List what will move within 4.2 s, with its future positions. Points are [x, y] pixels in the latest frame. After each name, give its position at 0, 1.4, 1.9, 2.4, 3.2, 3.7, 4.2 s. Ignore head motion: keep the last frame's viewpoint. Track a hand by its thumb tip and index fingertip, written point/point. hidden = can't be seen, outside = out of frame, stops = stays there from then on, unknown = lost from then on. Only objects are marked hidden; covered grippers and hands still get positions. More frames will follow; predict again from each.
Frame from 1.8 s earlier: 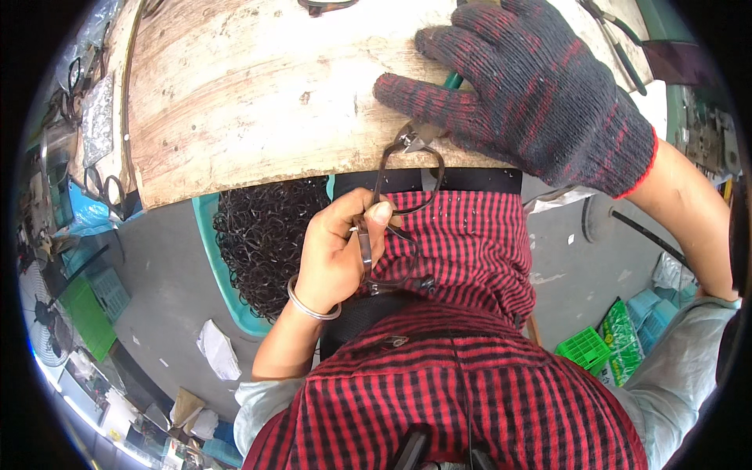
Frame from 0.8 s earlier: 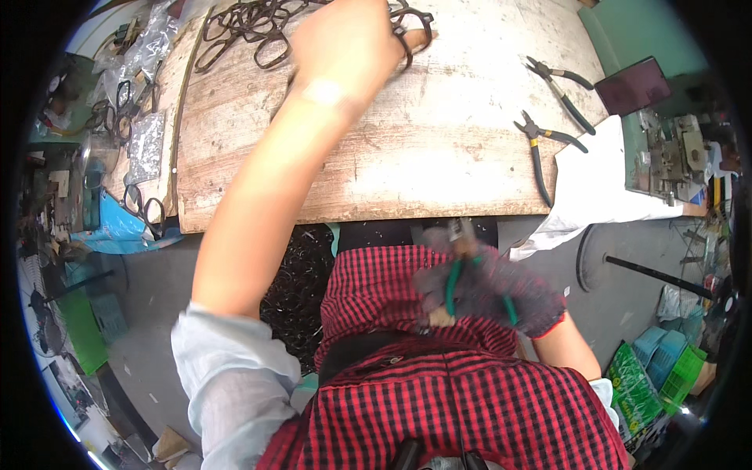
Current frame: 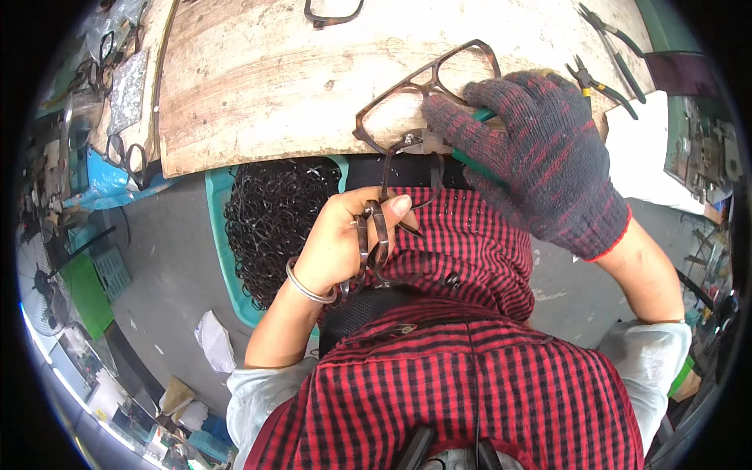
green-handled cutting pliers: [452, 143] [492, 163] [540, 204] [462, 151] [405, 147] [519, 197] [427, 141]
dark brown eyeglass frame: [374, 241] [431, 240] [434, 77] hidden hidden hidden hidden
dark brown eyeglass frame: [405, 206] [459, 217] [444, 74] hidden hidden hidden hidden
dark brown eyeglass frame: [425, 85] [425, 85] [458, 70] [367, 208] [364, 216] [294, 27] hidden
dark brown eyeglass frame: [334, 9] [334, 9] [334, 9] [334, 9] [334, 9] outside [348, 205]
left hand: [409, 196]/[412, 224] [466, 202]/[466, 228] [453, 62]/[408, 45] [343, 225]/[347, 210] [353, 242]/[350, 219] outside [333, 232]/[330, 221]
right hand: [489, 161]/[442, 108] [523, 190]/[506, 135] [534, 241]/[527, 179] [488, 175]/[457, 107] [435, 174]/[416, 111] [521, 211]/[476, 169] [451, 159]/[411, 94]

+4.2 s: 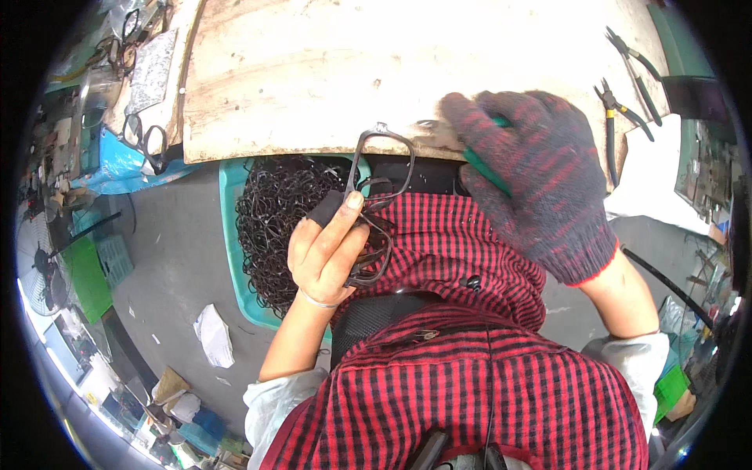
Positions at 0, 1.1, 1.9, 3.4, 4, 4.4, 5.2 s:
green-handled cutting pliers: [470, 148] [492, 213] [502, 218] [464, 155] [467, 151] [571, 181] [546, 253]
dark brown eyeglass frame: [376, 206] [311, 33] [399, 29] [359, 242] [333, 263] hidden hidden
dark brown eyeglass frame: hidden hidden outside [390, 201] [373, 218] hidden hidden
left hand: [361, 231]/[360, 221] outside outside [377, 214]/[382, 199] [343, 230]/[352, 211] [253, 279]/[242, 264] outside
right hand: [489, 167]/[460, 101] [478, 245]/[485, 168] [519, 250]/[478, 198] [486, 185]/[463, 117] [501, 164]/[455, 114] [560, 202]/[544, 138] [549, 278]/[539, 223]

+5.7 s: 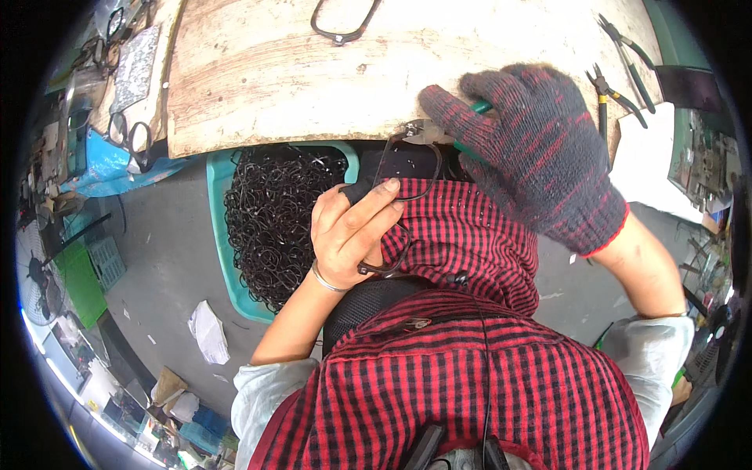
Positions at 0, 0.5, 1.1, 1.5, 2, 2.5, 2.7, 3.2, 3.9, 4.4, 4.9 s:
green-handled cutting pliers: [452, 134] [446, 143] [528, 223] [446, 135] [413, 127] [485, 212] [496, 219] [479, 149] [428, 124] [585, 110] [507, 224]
dark brown eyeglass frame: [399, 206] [405, 208] [263, 122] hidden hidden hidden hidden hidden hidden hidden hidden
dark brown eyeglass frame: [345, 14] [345, 14] [343, 33] [372, 195] [378, 204] outside outside [357, 262] [345, 260] [337, 243] hidden
dark brown eyeglass frame: hidden hidden hidden hidden hidden hidden outside [402, 198] [404, 197] [382, 207] outside
left hand: [383, 220]/[398, 207] [394, 228]/[403, 205] [282, 50]/[301, 18] [353, 207]/[359, 202] [355, 212]/[359, 206] outside outside [403, 170]/[410, 203] [406, 184]/[409, 213] [401, 199]/[406, 207] outside
right hand: [479, 150]/[434, 98] [475, 167]/[443, 104] [515, 248]/[513, 192] [465, 151]/[432, 92] [452, 143]/[415, 94] [479, 242]/[484, 167] [482, 247]/[482, 177] [495, 172]/[472, 107] [471, 136]/[432, 89] [576, 143]/[502, 91] [515, 273]/[472, 202]

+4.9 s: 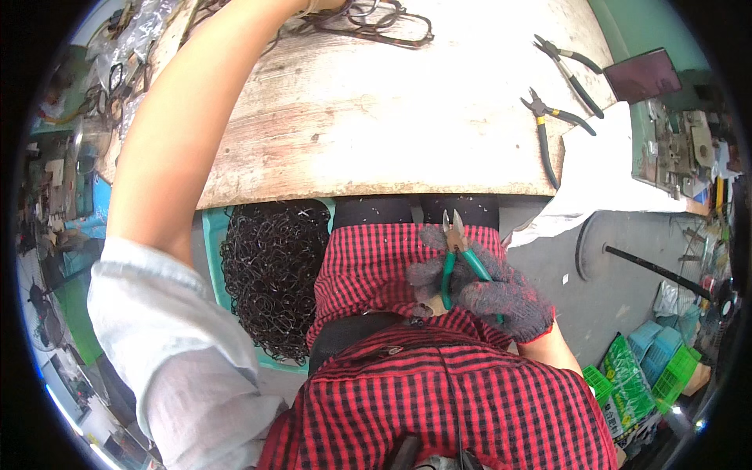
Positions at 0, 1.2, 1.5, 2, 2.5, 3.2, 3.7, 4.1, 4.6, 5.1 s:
green-handled cutting pliers: [458, 253] [381, 192] [434, 231] [463, 266] [494, 218] [411, 168] [421, 203] [484, 216] [466, 244] [485, 254]
dark brown eyeglass frame: [323, 14] [325, 275] [313, 278] [306, 88] [336, 285] [343, 272] [341, 273] [250, 281] hidden hidden
dark brown eyeglass frame: [358, 12] [374, 253] [346, 274] hidden hidden hidden hidden hidden hidden hidden
dark brown eyeglass frame: [382, 28] [382, 28] [382, 28] [374, 46] [379, 242] [390, 245] [387, 246] [257, 286] hidden hidden
dark brown eyeglass frame: hidden hidden hidden hidden hidden hidden hidden hidden outside [379, 160]
left hand: outside [374, 245]/[364, 260] [355, 257]/[362, 257] [362, 39]/[338, 38] [374, 240]/[381, 238] [384, 236]/[381, 255] [383, 231]/[376, 256] [261, 274]/[262, 267] [274, 132]/[274, 121] [377, 192]/[381, 172]
right hand: [465, 295]/[429, 237] [424, 194]/[383, 155] [430, 249]/[423, 182] [470, 285]/[443, 246] [496, 234]/[483, 173] [434, 170]/[389, 144] [440, 226]/[419, 169] [491, 227]/[452, 187] [473, 256]/[433, 226] [473, 291]/[466, 223]

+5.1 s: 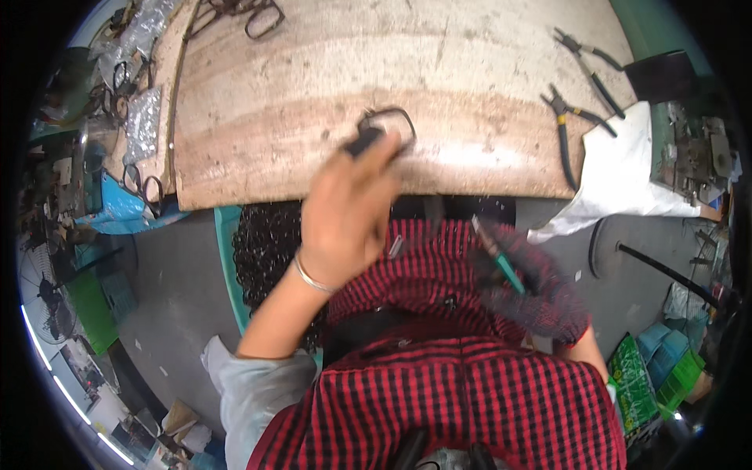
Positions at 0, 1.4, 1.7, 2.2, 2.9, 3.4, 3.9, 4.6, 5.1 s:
green-handled cutting pliers: [498, 255] [469, 273] [466, 255] [400, 176] [437, 224] [489, 229] [438, 180] [425, 182] [490, 231]
dark brown eyeglass frame: [385, 159] [276, 9] [214, 108] hidden hidden hidden hidden hidden hidden
dark brown eyeglass frame: hidden outside [237, 52] [356, 239] [260, 167] [335, 283] [378, 282] [364, 278] [292, 271]
dark brown eyeglass frame: hidden hidden [345, 56] [345, 56] [345, 56] [382, 201] [417, 241] [408, 243] [326, 272]
left hand: [384, 191]/[388, 172] outside [219, 57]/[219, 37] [348, 250]/[357, 241] [271, 90]/[273, 91] [367, 240]/[354, 210] [407, 247]/[406, 248] [399, 238]/[404, 248] [310, 241]/[331, 218]
right hand: [485, 293]/[478, 223] [464, 296]/[456, 233] [471, 277]/[460, 208] [423, 187]/[389, 138] [441, 241]/[425, 179] [487, 241]/[480, 181] [466, 186]/[420, 140] [460, 210]/[434, 161] [509, 244]/[454, 221]

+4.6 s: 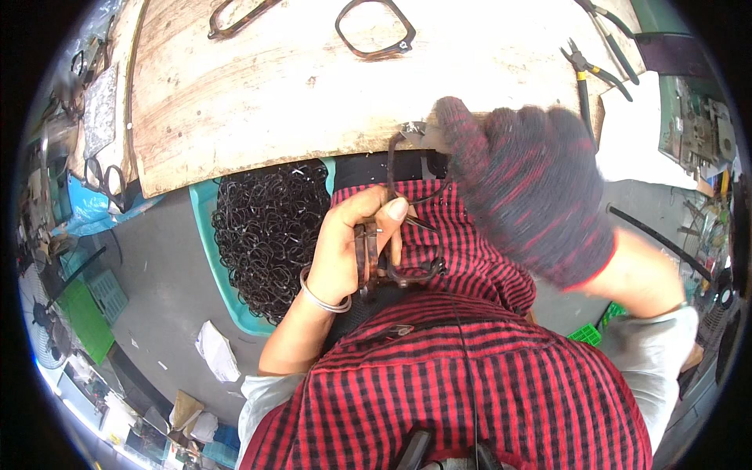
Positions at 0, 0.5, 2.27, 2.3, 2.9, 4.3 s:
green-handled cutting pliers: [435, 139] [513, 195] [423, 162] [462, 162] [522, 219] [514, 131]
dark brown eyeglass frame: [367, 253] [287, 264] [339, 257] [337, 259] [341, 172] [234, 282]
dark brown eyeglass frame: [414, 209] [333, 261] hidden hidden hidden hidden
dark brown eyeglass frame: [241, 16] [241, 16] [350, 212] [347, 213] [349, 147] hidden
dark brown eyeglass frame: [374, 23] [374, 23] [374, 23] [374, 23] [406, 81] hidden
left hand: [405, 204]/[409, 214] [309, 221]/[332, 187] [331, 219]/[332, 216] [329, 220]/[332, 215] [370, 110]/[359, 83] [239, 282]/[232, 274]
right hand: [474, 170]/[446, 114] [537, 211]/[467, 183] [437, 178]/[411, 100] [447, 187]/[431, 97] [506, 236]/[517, 163] [492, 135]/[500, 74]

